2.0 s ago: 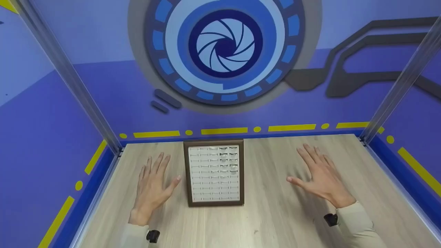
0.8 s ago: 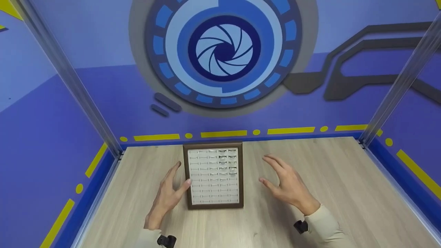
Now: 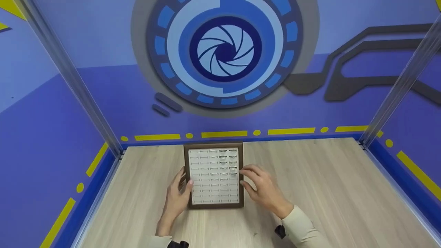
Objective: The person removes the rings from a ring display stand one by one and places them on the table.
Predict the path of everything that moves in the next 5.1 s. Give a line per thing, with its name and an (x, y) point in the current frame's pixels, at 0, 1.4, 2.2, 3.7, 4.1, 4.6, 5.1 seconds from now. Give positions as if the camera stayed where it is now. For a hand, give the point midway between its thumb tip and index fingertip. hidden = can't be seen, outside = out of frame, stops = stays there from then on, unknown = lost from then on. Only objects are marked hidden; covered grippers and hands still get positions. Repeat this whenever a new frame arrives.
silver ring: (234, 174) (232, 173) (232, 172) (244, 178) (251, 179) (254, 181) (256, 185)
right hand: (243, 178) (235, 176) (236, 175) (248, 182) (253, 184) (257, 186) (259, 190)

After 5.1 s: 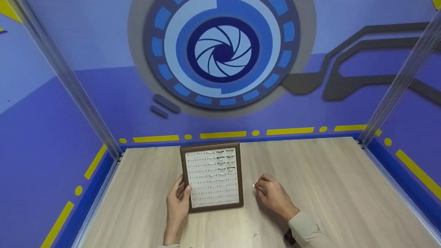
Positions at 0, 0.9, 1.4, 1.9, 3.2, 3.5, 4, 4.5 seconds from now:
silver ring: (255, 186) (257, 193) (257, 194) (257, 195) hidden hidden hidden hidden
right hand: (258, 191) (259, 196) (259, 196) (260, 195) (245, 177) (240, 175) (234, 174) (231, 172)

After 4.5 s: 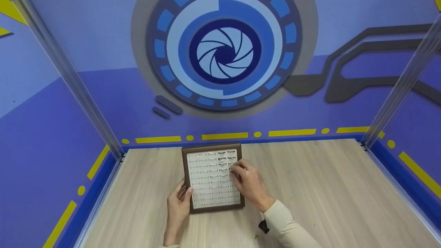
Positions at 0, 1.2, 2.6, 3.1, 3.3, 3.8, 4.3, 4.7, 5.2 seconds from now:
dark metal ring: (232, 169) (232, 169) (233, 170) (236, 171) (237, 174) (245, 176) (253, 178) (259, 181) (263, 184)
right hand: (233, 173) (234, 173) (236, 174) (239, 176) (241, 178) (248, 181) (255, 184) (262, 188) (265, 190)

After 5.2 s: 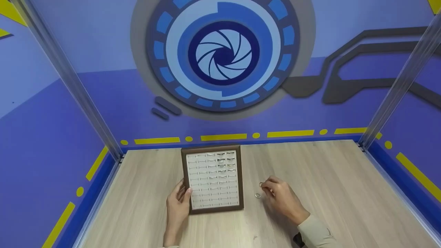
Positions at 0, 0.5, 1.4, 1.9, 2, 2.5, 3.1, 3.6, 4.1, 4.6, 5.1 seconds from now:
dark metal ring: (262, 185) (263, 188) (265, 195) stops
right hand: (264, 191) (267, 194) (268, 198) (268, 199) (268, 199) (268, 199) (267, 194) (259, 182) (246, 175) (238, 170) (234, 169)

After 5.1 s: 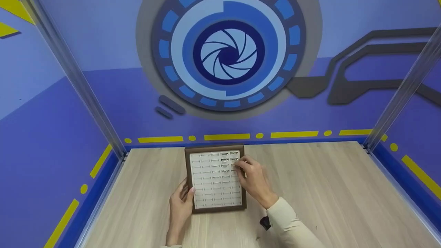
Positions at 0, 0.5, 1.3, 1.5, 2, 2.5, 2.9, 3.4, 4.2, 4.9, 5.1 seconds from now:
gold ring: (234, 165) (234, 164) (234, 165) (234, 166) (236, 167) (242, 170) (251, 172) (260, 178) (270, 186) (274, 193) (274, 195)
right hand: (237, 169) (238, 168) (239, 169) (239, 170) (239, 171) (246, 176) (255, 179) (264, 184) (275, 190) (279, 196) (279, 198)

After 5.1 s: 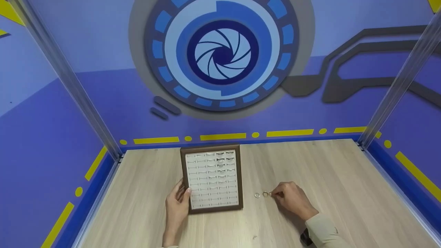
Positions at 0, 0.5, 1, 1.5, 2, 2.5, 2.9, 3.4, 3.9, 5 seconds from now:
right hand: (275, 197) (276, 197) (276, 196) (274, 189) (265, 180) (251, 172) (242, 165) (234, 162) stops

